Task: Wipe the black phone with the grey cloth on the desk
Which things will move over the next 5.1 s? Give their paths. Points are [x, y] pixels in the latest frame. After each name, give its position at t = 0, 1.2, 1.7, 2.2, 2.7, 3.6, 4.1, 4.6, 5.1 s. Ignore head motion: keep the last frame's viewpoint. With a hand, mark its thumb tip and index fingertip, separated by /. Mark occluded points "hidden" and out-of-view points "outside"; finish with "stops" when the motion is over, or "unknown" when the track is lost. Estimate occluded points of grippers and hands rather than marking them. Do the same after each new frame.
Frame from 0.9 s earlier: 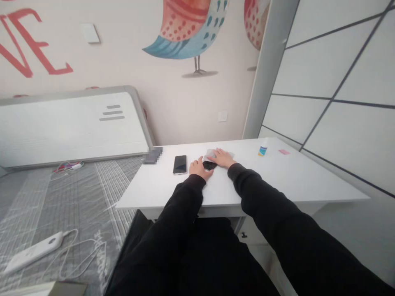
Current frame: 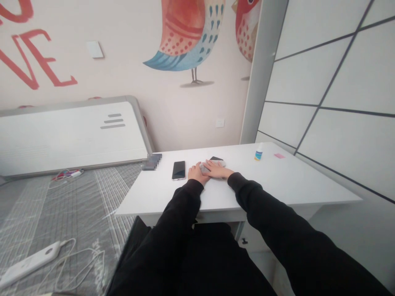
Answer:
black phone: [213, 163] [209, 169] [209, 169] [212, 163] [212, 164] [209, 170] [210, 171] [219, 166] [216, 168]
right hand: [202, 174]/[203, 163] [204, 162]/[209, 156] [207, 162]/[208, 157] [205, 171]/[201, 165] [202, 175]/[197, 170] [211, 163]/[209, 160] [211, 164]/[214, 162] [205, 164]/[208, 166] [205, 164]/[207, 167]

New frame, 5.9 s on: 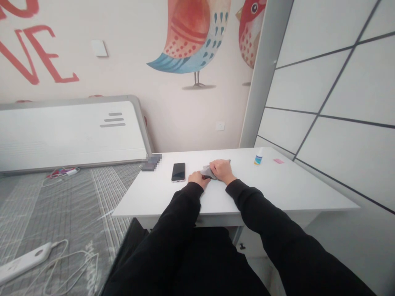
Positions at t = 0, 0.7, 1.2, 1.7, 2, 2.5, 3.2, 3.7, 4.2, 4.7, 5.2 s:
grey cloth: [212, 170] [218, 167] [211, 171] [213, 171] [222, 166] [215, 168] [219, 166] [212, 171] [210, 172] [217, 168] [220, 166]
right hand: [211, 163]/[212, 168] [219, 158]/[218, 161] [206, 166]/[206, 169] [204, 168]/[205, 172] [220, 156]/[219, 163] [212, 160]/[213, 166] [217, 157]/[217, 164] [207, 164]/[209, 169] [201, 171]/[204, 171] [210, 161]/[213, 167] [213, 159]/[216, 167]

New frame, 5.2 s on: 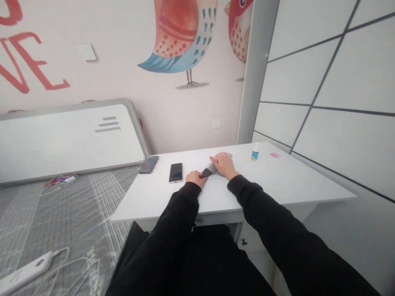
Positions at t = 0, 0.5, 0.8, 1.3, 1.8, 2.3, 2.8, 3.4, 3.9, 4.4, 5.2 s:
black phone: [209, 171] [215, 165] [209, 170] [210, 168] [211, 167] [210, 170] [214, 164] [209, 170] [214, 163] [209, 170] [208, 171]
grey cloth: [217, 164] [208, 169] [214, 165] [207, 170] [207, 169] [216, 164] [207, 170] [215, 164] [207, 171] [215, 163] [214, 164]
right hand: [209, 157]/[213, 165] [198, 171]/[199, 173] [206, 160]/[211, 165] [199, 170]/[201, 171] [202, 163]/[204, 169] [209, 157]/[212, 162] [196, 169]/[199, 174] [214, 156]/[214, 161] [200, 166]/[201, 171] [210, 155]/[211, 161] [211, 154]/[211, 161]

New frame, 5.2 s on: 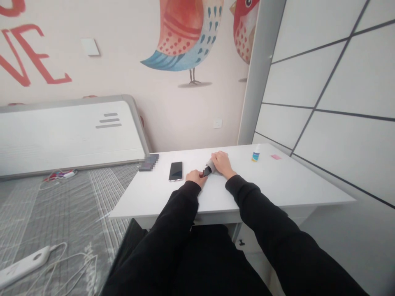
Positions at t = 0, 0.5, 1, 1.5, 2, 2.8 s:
black phone: [208, 170] [213, 161] [208, 170] [206, 172] [207, 164] [198, 167]
grey cloth: [214, 164] [206, 168] [208, 167] [209, 167] [214, 167] [193, 162]
left hand: [206, 178]/[204, 179] [203, 176]/[201, 174] [205, 177]/[204, 179] [205, 177]/[202, 178] [203, 166]/[204, 165] [195, 166]/[197, 159]
right hand: [212, 154]/[211, 161] [198, 166]/[197, 171] unknown

